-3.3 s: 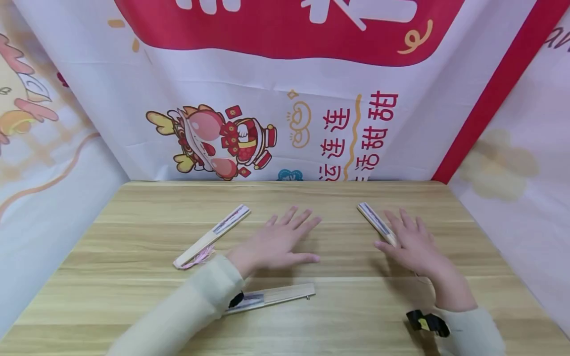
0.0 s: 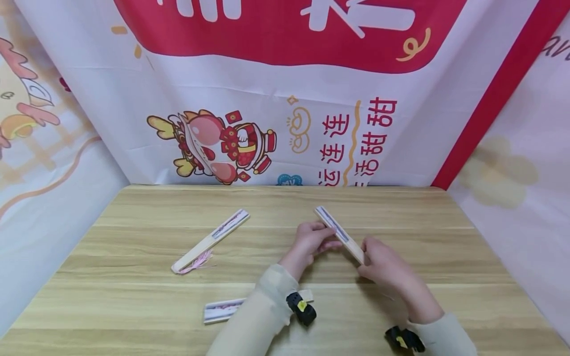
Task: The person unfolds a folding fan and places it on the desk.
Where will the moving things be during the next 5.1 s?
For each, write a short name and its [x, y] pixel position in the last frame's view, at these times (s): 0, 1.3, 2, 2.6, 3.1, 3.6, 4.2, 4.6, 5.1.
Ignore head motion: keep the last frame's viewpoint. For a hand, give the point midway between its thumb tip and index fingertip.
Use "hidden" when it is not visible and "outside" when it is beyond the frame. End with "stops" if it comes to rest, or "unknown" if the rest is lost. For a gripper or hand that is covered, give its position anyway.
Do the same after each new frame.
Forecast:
white folding fan with bamboo ribs: [347, 241] [300, 233] [303, 231] [304, 228] [305, 228] [304, 225] [305, 220] [306, 217] [307, 212]
left hand: [332, 227] [292, 225] [297, 225] [298, 224] [299, 224] [296, 226] stops
right hand: [354, 261] [300, 227] [303, 223] [305, 221] [307, 221] [306, 219] [310, 217] [314, 215] [323, 212]

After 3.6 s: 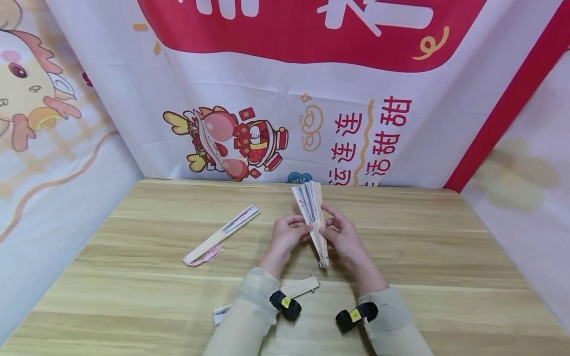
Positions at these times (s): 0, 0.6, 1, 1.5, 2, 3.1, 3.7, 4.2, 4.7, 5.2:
white folding fan with bamboo ribs: [314, 222] [316, 217] [316, 215] [318, 210] [321, 206] [328, 206] [330, 203] [331, 199] stops
left hand: [306, 224] [306, 222] [304, 223] [304, 222] [299, 218] [299, 219] [296, 217] [294, 212] stops
right hand: [316, 217] [321, 215] [325, 213] [333, 211] [343, 210] [354, 211] [358, 213] [365, 213] [372, 217] [375, 218]

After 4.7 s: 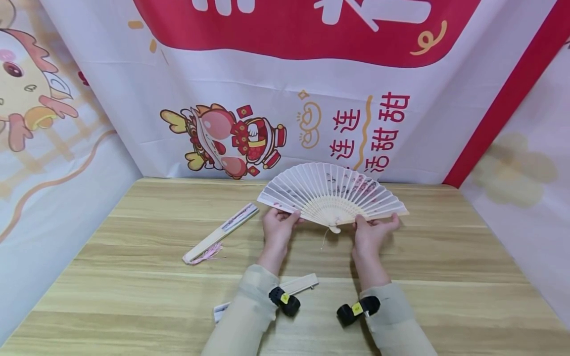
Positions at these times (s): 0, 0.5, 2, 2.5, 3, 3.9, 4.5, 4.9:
white folding fan with bamboo ribs: [331, 195] [332, 193] [417, 208] stops
folding fan with red blossom print: [289, 288] [289, 288] [289, 288] [289, 288] [289, 288] [289, 288] [289, 288] [267, 299]
left hand: [293, 209] [293, 207] [350, 216] [343, 219] [322, 216] [265, 254] [260, 284] [260, 295]

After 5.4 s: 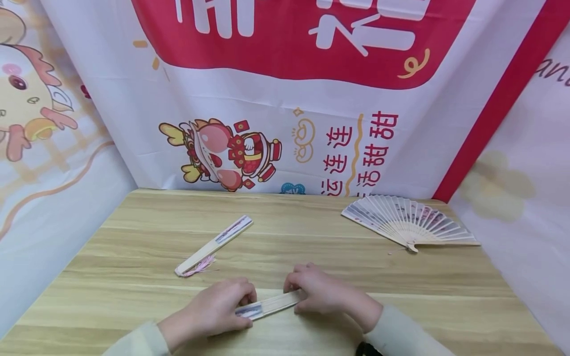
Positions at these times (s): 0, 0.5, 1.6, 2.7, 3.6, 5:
folding fan with red blossom print: [260, 309] [262, 302] [274, 261] [295, 213] [302, 223] [302, 224]
left hand: [251, 314] [249, 307] [262, 257] [293, 218] [299, 227] [297, 230]
right hand: [287, 301] [288, 299] [291, 266] [298, 227] stops

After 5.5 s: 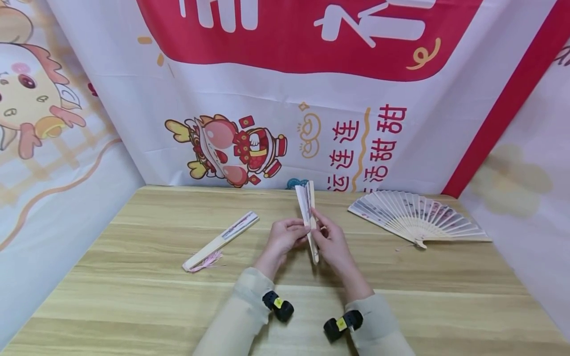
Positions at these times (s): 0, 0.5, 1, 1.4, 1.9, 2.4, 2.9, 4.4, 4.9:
folding fan with red blossom print: [309, 222] [309, 217] [310, 215] [310, 214] [312, 211] [313, 209] [315, 209] [319, 205] [320, 202]
left hand: [304, 225] [303, 224] [302, 224] [300, 222] [294, 215] [293, 215] [292, 218] [289, 218] [287, 217]
right hand: [307, 218] [311, 216] [314, 216] [316, 215] [319, 214] [324, 214] [330, 214] [347, 216] [356, 218]

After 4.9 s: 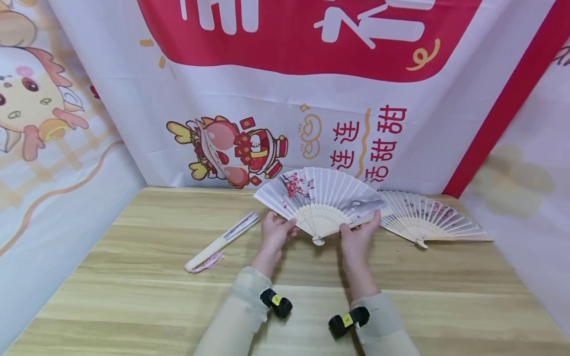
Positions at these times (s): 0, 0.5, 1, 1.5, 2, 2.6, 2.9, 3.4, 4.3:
folding fan with red blossom print: [321, 203] [319, 203] [319, 202] [320, 201] [321, 206] [331, 205] [329, 204] [327, 217] [330, 249]
left hand: [288, 217] [286, 216] [284, 215] [285, 212] [282, 210] [270, 207] [266, 212] [257, 231] [253, 256]
right hand: [357, 218] [366, 220] [369, 222] [373, 223] [380, 220] [396, 215] [396, 214] [398, 232] [400, 263]

